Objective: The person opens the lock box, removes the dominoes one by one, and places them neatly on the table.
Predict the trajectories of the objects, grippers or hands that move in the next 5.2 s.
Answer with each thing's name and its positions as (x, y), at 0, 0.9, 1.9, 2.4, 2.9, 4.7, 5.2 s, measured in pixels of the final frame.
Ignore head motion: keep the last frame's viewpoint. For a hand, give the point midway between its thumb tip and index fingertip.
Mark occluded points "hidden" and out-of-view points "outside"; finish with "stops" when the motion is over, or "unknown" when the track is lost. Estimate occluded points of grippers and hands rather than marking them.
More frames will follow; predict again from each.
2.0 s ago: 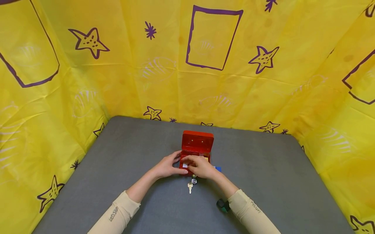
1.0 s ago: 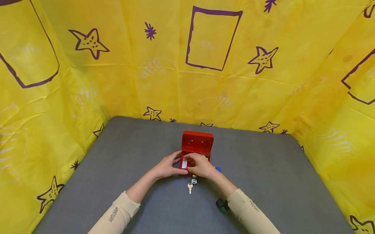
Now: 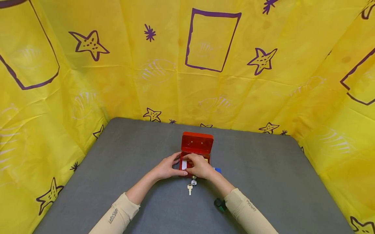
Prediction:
white domino: (185, 165) (184, 166) (187, 165) (192, 165) (197, 164) (217, 168) (223, 170)
right hand: (181, 166) (181, 166) (184, 166) (189, 166) (194, 166) (215, 169) (221, 171)

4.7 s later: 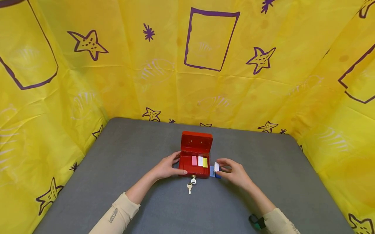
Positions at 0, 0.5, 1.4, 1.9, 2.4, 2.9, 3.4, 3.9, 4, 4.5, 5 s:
white domino: (217, 167) (222, 169) (224, 172) stops
right hand: (215, 168) (220, 170) (222, 173) (222, 173) (219, 173) (218, 174) (220, 174) (221, 174) (220, 173) (219, 169) (214, 166)

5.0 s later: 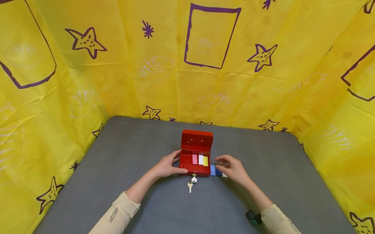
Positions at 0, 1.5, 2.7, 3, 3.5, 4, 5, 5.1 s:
pink domino: (195, 159) (195, 159) (195, 161) (193, 161) (190, 163) (187, 163) stops
right hand: (214, 165) (196, 162) (191, 162) (190, 162) (187, 164) stops

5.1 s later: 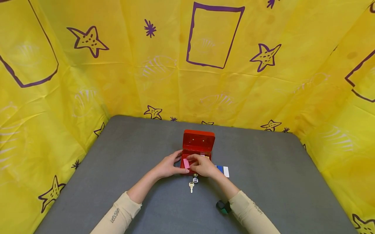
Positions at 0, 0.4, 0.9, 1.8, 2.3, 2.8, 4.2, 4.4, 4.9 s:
pink domino: (186, 163) (186, 163) (186, 164) (188, 163) (191, 162) (195, 162) (215, 161) (218, 162) (227, 165)
right hand: (186, 164) (185, 164) (184, 165) (186, 165) (188, 165) (192, 164) (213, 164) (217, 165) (226, 167)

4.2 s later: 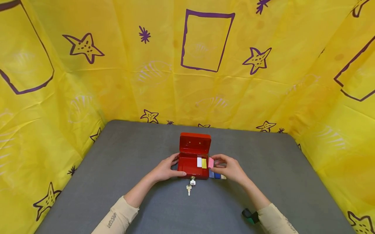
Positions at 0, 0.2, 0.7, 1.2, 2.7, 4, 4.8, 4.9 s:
pink domino: (211, 162) (215, 164) (223, 166) (229, 167) (230, 173) stops
right hand: (210, 166) (213, 166) (222, 168) (228, 169) (228, 175) (229, 175) (228, 168) (227, 167)

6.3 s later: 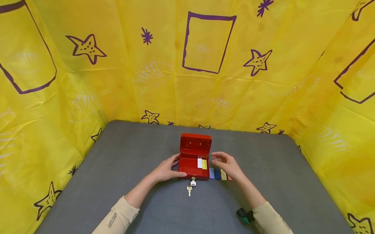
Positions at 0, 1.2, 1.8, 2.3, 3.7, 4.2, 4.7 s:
white domino: (200, 163) (200, 163) (200, 163) (199, 163) (196, 164) (192, 166) (192, 165)
right hand: (210, 160) (198, 160) (195, 161) (194, 162) (191, 166) (187, 167) (190, 164)

